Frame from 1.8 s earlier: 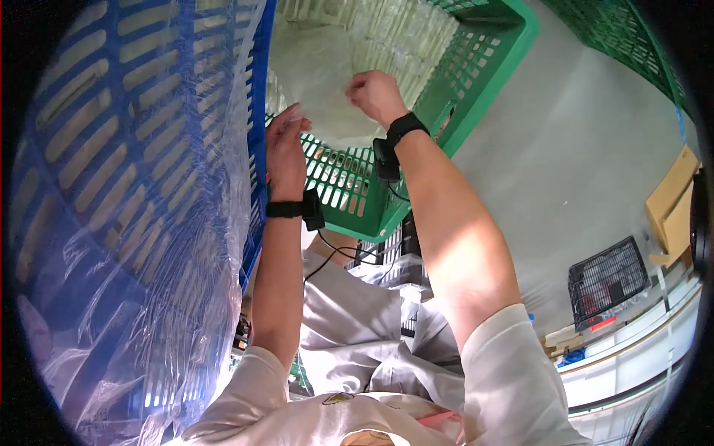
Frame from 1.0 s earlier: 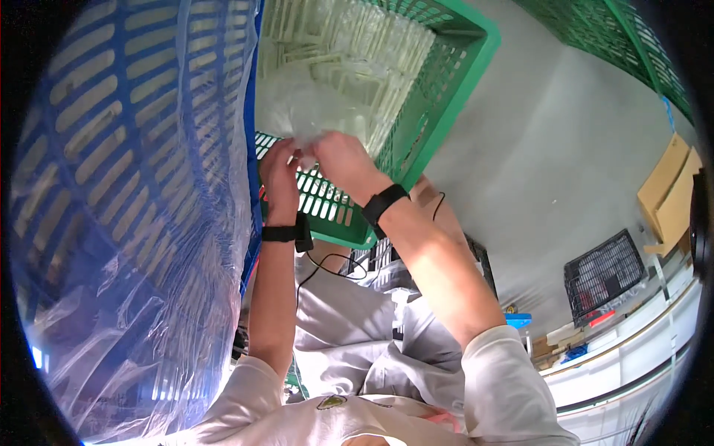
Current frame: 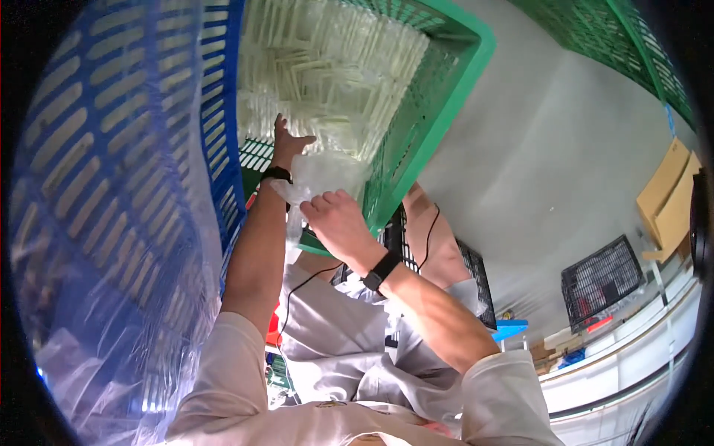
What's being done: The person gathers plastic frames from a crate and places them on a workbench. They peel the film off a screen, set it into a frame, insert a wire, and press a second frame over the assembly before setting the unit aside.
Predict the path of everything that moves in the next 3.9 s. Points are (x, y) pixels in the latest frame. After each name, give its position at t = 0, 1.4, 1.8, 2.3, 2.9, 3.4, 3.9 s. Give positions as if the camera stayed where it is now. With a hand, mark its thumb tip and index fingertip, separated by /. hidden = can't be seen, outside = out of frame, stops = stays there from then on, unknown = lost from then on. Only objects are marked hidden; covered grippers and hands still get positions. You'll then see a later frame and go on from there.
clear plastic film: (318, 184) (325, 84) (341, 69) (404, 79) (342, 99) (309, 91) (341, 133)
left hand: (315, 138)/(284, 117) (341, 140)/(341, 136) (330, 129)/(335, 125) (382, 110)/(378, 103) (303, 137)/(301, 127) (287, 135)/(283, 123) (315, 148)/(318, 138)
right hand: (316, 219)/(313, 212) (321, 48)/(324, 52) (371, 44)/(367, 41) (444, 38)/(450, 37) (370, 52)/(375, 54) (305, 71)/(308, 64) (334, 171)/(342, 167)

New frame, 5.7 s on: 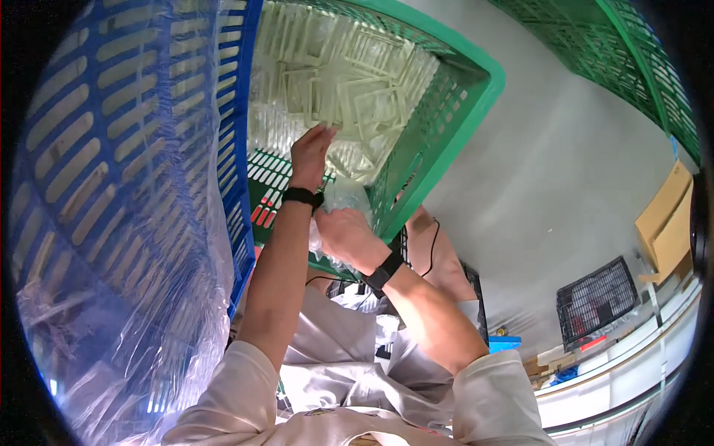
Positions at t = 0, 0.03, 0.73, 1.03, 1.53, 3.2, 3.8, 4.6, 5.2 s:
clear plastic film: (341, 210) (340, 210) (326, 168) (327, 163) (321, 203) hidden hidden hidden hidden
bunch of pale green plastic frames: (344, 100) (344, 100) (344, 100) (344, 100) (344, 100) (344, 100) (344, 100) (324, 96) (321, 114)
left hand: (327, 131)/(327, 124) (325, 130)/(326, 124) (303, 121)/(301, 117) (319, 175)/(315, 164) (308, 177)/(325, 169) (389, 312)/(391, 304) (310, 136)/(304, 123) (321, 101)/(305, 94) (314, 92)/(302, 86)
right hand: (328, 231)/(325, 221) (327, 231)/(323, 221) (344, 191)/(351, 140) (338, 186)/(332, 140) (314, 212)/(324, 172) (357, 294)/(364, 285) (335, 130)/(342, 102) (359, 78)/(360, 80) (374, 80)/(375, 73)

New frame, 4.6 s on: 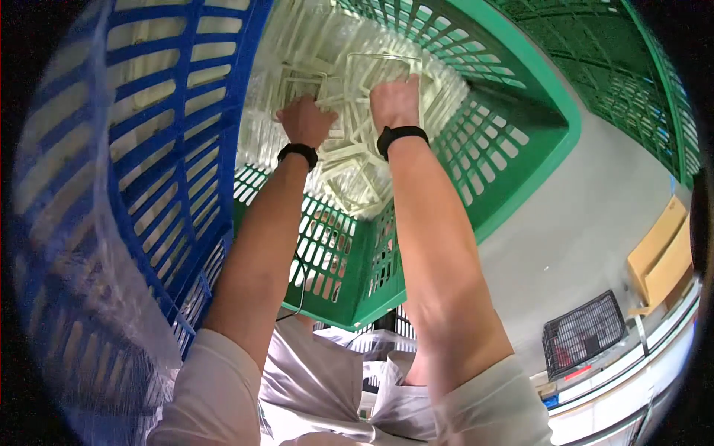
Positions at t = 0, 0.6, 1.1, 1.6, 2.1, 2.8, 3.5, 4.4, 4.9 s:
bunch of pale green plastic frames: (348, 111) (348, 130) (326, 214) (302, 174) (317, 182) (330, 195) outside outside (119, 418)
left hand: (332, 117)/(314, 106) (326, 106)/(313, 97) (280, 154)/(270, 151) (266, 170)/(260, 165) (284, 167)/(281, 165) (289, 207)/(287, 197) outside outside (107, 397)/(116, 403)
right hand: (380, 96)/(381, 98) (402, 100)/(403, 93) (347, 197)/(352, 192) (338, 154)/(339, 151) (359, 154)/(359, 155) (368, 148)/(375, 111) outside outside/(184, 438) (110, 395)/(112, 390)

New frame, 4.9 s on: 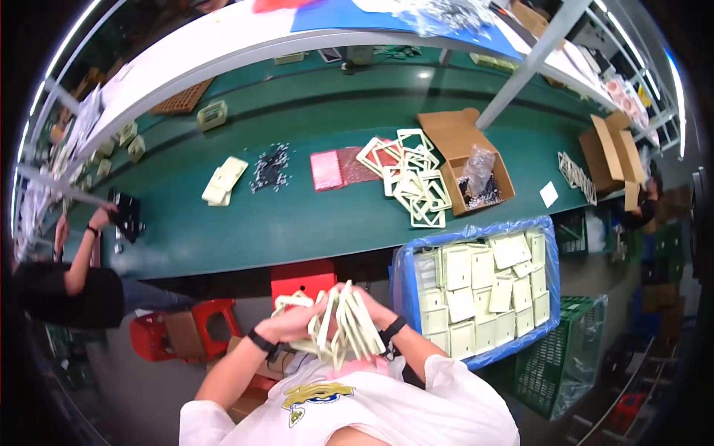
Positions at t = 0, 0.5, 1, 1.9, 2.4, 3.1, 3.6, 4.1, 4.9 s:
bunch of pale green plastic frames: (335, 326) (422, 166) (412, 162) (425, 163) (417, 173) stops
left hand: (325, 296)/(343, 316) (418, 143)/(414, 151) (381, 121)/(379, 116) (406, 113)/(410, 114) (399, 140)/(393, 144) (394, 127)/(387, 132) (320, 237)/(318, 242) (294, 310)/(292, 313) (319, 272)/(321, 265)
right hand: (336, 302)/(330, 300) (421, 173)/(422, 164) (419, 175)/(428, 173) (444, 203)/(449, 200) (447, 215)/(452, 216) (449, 223)/(454, 218) (461, 219)/(464, 213) (357, 245)/(355, 247) (335, 231)/(339, 220)

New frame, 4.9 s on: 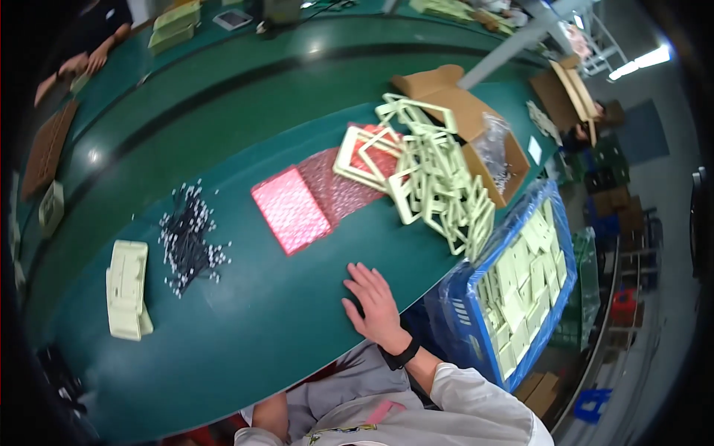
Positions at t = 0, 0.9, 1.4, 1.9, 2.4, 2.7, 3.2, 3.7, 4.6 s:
pale green plastic frame: hidden (476, 198) (481, 190) (517, 184) (365, 279) (257, 329) stops
pale green plastic frame: hidden hidden hidden (537, 188) (379, 264) (323, 290) (328, 309) (319, 319) (320, 320)
pink bubble wrap packet: (310, 201) (310, 201) (310, 201) (310, 201) (310, 201) (310, 201) (310, 201) (310, 201) (292, 190)
left hand: (316, 333)/(313, 322) (364, 376)/(361, 360) (351, 403)/(353, 391) (338, 377)/(341, 366) (339, 328)/(327, 290) (233, 359)/(223, 338) (245, 369)/(214, 339) (252, 379)/(227, 341) (291, 175)/(243, 168)
right hand: (349, 301)/(349, 282) (466, 221)/(485, 204) (481, 199)/(485, 191) (536, 187)/(539, 178) (435, 283)/(421, 256) (361, 280)/(347, 263) (301, 305)/(284, 288) (322, 333)/(297, 311) (306, 197)/(299, 179)

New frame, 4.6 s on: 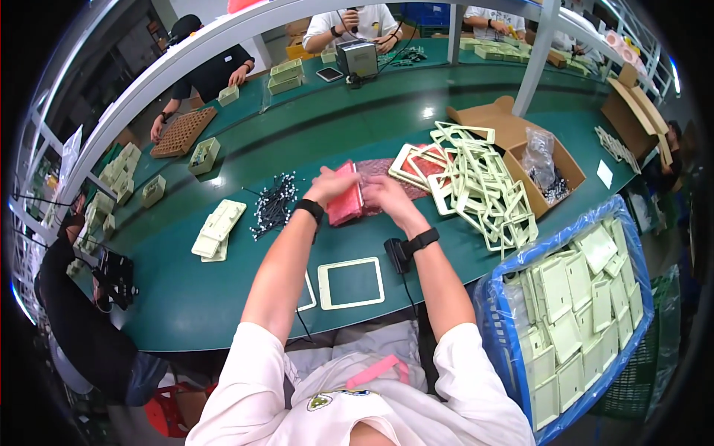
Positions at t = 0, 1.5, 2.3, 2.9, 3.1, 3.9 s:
white-backed screen panel: hidden (286, 246) (349, 279) (350, 283) (349, 283) (311, 279)
white-backed screen panel: hidden (284, 247) (278, 312) (318, 336) (320, 338) (275, 309)
left hand: (358, 179)/(327, 174) (289, 251)/(282, 224) (279, 286)/(294, 269) (333, 340)/(326, 298) (335, 342)/(328, 298) (298, 330)/(278, 266)
right hand: (362, 190)/(363, 182) (295, 278)/(293, 246) (372, 295)/(344, 263) (376, 303)/(342, 280) (375, 304)/(341, 282) (304, 326)/(281, 281)

